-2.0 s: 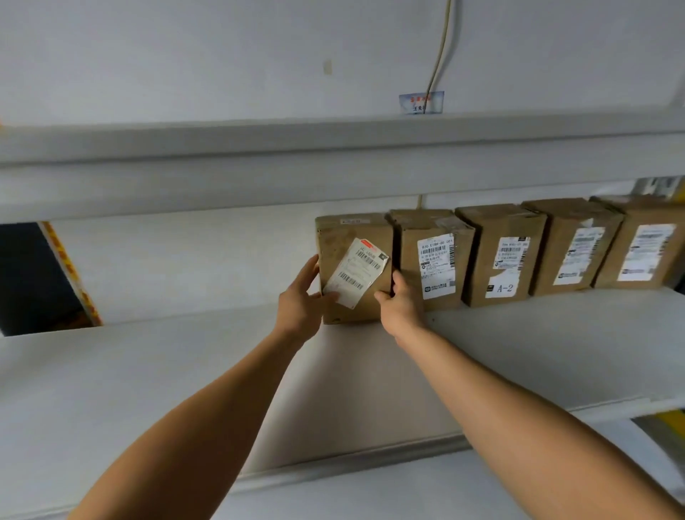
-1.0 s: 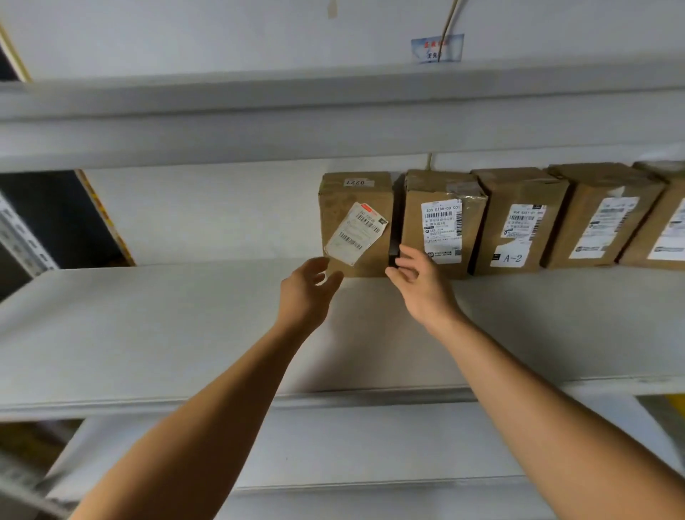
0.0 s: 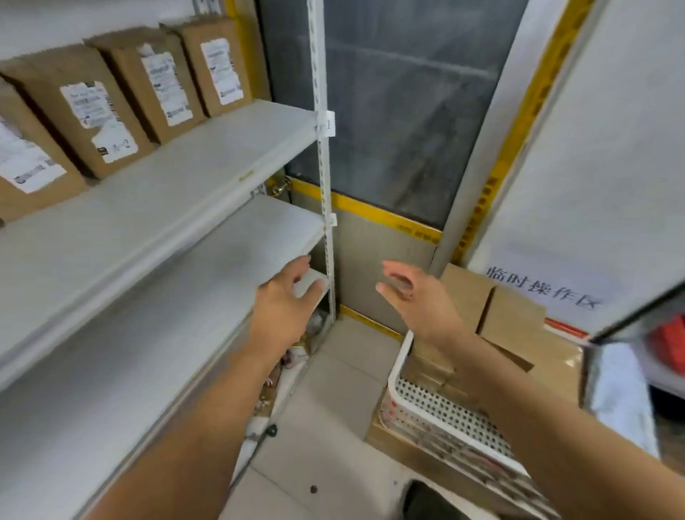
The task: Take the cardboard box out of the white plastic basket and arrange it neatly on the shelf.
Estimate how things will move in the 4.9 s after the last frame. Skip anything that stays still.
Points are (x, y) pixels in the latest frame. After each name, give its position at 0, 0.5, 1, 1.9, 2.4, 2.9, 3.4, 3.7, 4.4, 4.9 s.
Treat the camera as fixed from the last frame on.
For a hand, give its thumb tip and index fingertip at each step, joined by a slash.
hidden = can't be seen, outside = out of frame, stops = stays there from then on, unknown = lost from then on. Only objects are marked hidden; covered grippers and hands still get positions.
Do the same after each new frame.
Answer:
cardboard box with white shipping label: (514, 322) (514, 322) (524, 320) (580, 288) (575, 262) (575, 265) (526, 271) (518, 298) (423, 263) (178, 287)
left hand: (322, 279)/(310, 258) (510, 317)/(492, 296) (522, 328)/(503, 300) (562, 289)/(551, 275) (578, 313)/(537, 251) (552, 267)/(533, 230) (521, 272)/(481, 245) (516, 308)/(514, 252) (408, 289)/(387, 263) (149, 343)/(119, 302)
right hand: (378, 282)/(380, 262) (548, 335)/(549, 323) (537, 337)/(548, 331) (583, 322)/(593, 311) (576, 286)/(572, 270) (586, 276)/(574, 277) (565, 272)/(562, 253) (535, 306)/(513, 235) (452, 269)/(435, 259) (233, 289)/(229, 247)

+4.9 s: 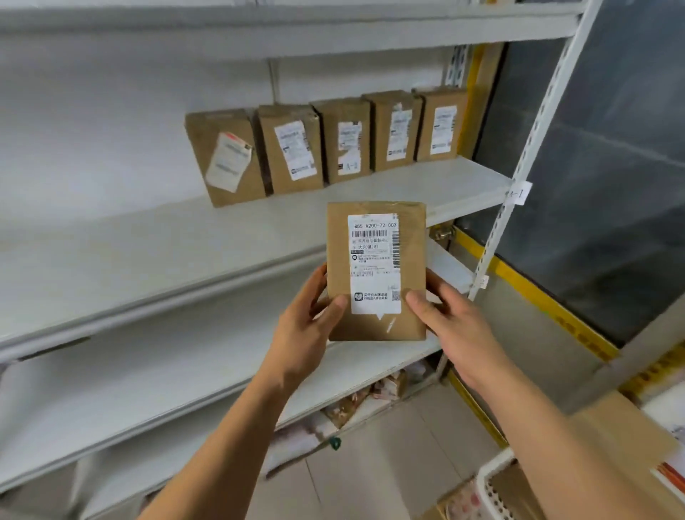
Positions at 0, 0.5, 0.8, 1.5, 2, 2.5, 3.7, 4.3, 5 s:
cardboard box with white shipping label: (377, 271) (217, 216) (162, 203) (155, 176) (165, 174) stops
cardboard box labeled A-1: (621, 440) (621, 440) (621, 440) (621, 440) (621, 440) (621, 440) (621, 440) (617, 441) (598, 445)
left hand: (340, 299)/(336, 265) (173, 248)/(158, 213) (134, 239)/(115, 199) (126, 206)/(114, 175) (138, 200)/(121, 170) (139, 211)/(119, 204) (459, 348)/(455, 326) (632, 431)/(615, 401) (606, 426)/(589, 406)
right hand: (411, 289)/(417, 260) (248, 242)/(246, 205) (202, 224)/(194, 197) (175, 189)/(181, 185) (186, 184)/(200, 176) (192, 201)/(198, 189) (514, 381)/(516, 367) (672, 481)/outside (628, 461)/(655, 456)

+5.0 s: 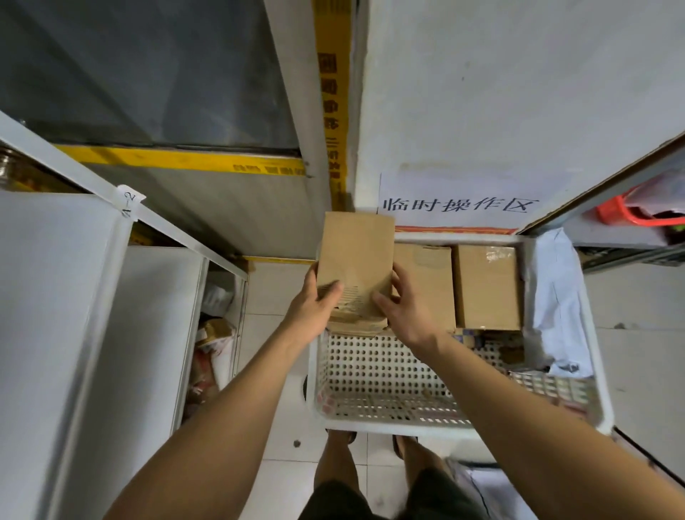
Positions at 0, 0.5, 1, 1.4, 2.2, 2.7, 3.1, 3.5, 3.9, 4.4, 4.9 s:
cardboard box labeled A-1: (355, 265) (318, 255) (277, 490) outside hidden hidden hidden hidden hidden hidden hidden
left hand: (343, 279)/(322, 260) (326, 289)/(242, 241) (299, 450)/(215, 403) outside unknown
right hand: (376, 295)/(387, 260) (376, 278)/(377, 239) (288, 423)/(286, 341) outside/(173, 481) unknown

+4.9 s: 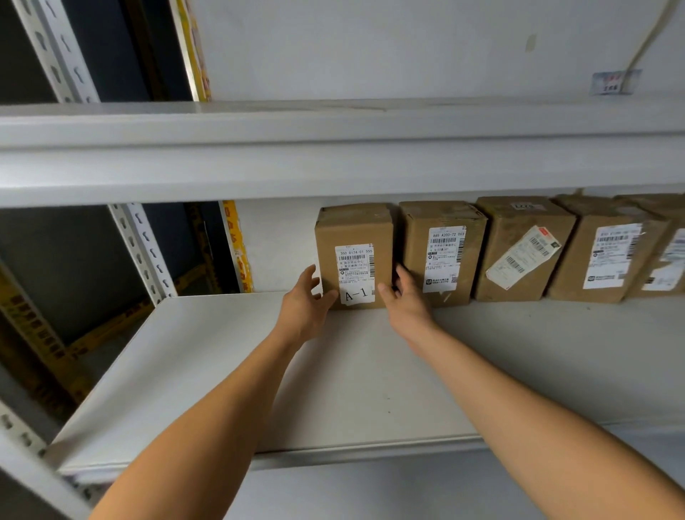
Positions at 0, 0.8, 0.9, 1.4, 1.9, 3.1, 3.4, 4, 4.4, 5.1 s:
left hand: (333, 290)/(312, 263) (518, 363)/(503, 338) (596, 401)/(578, 371) outside outside outside outside unknown
right hand: (379, 283)/(396, 264) (606, 403)/(595, 377) outside outside unknown

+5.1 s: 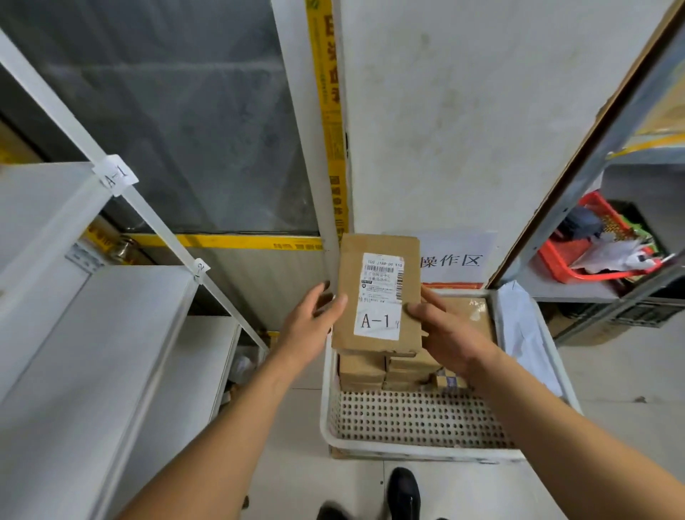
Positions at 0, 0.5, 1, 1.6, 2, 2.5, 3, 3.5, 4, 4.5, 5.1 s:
cardboard box labeled A-1: (378, 294) (258, 320) (28, 379) hidden hidden hidden hidden hidden hidden hidden hidden
left hand: (347, 293)/(329, 278) (222, 338)/(200, 306) outside unknown
right hand: (408, 307)/(401, 286) (290, 335)/(289, 287) (74, 372)/(42, 317) unknown

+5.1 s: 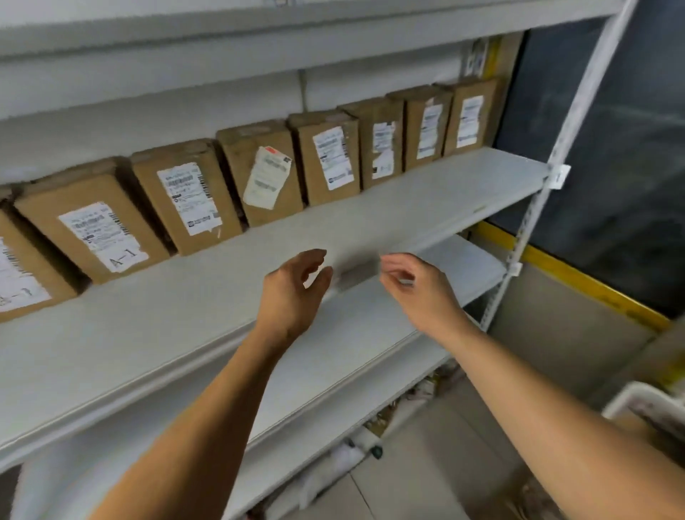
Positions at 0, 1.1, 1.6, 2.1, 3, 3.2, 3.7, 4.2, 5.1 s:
cardboard box labeled A-2: hidden outside outside outside outside outside outside outside (510, 255)
left hand: (330, 271)/(324, 253) outside outside outside outside outside outside (665, 306)/(624, 308) (467, 282)/(445, 255)
right hand: (384, 277)/(382, 259) outside outside outside outside outside outside outside (535, 260)/(520, 228)

